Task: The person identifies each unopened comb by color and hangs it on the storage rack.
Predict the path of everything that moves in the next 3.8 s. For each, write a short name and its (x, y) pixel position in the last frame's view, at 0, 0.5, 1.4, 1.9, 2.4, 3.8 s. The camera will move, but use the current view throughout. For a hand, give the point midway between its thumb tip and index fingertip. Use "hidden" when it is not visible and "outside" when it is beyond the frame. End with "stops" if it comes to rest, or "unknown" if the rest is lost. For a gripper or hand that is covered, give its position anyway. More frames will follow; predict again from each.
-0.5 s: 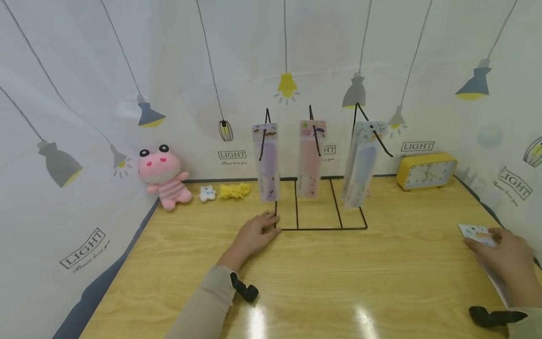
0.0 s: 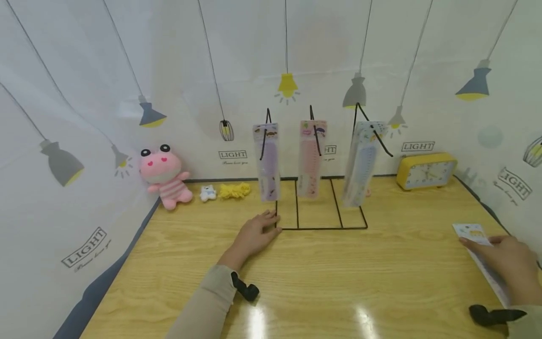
packaged blue comb: (486, 264) (481, 258) (427, 207) (392, 201) (388, 198) (367, 171)
right hand: (470, 238) (468, 230) (424, 179) (395, 176) (390, 173) (370, 149)

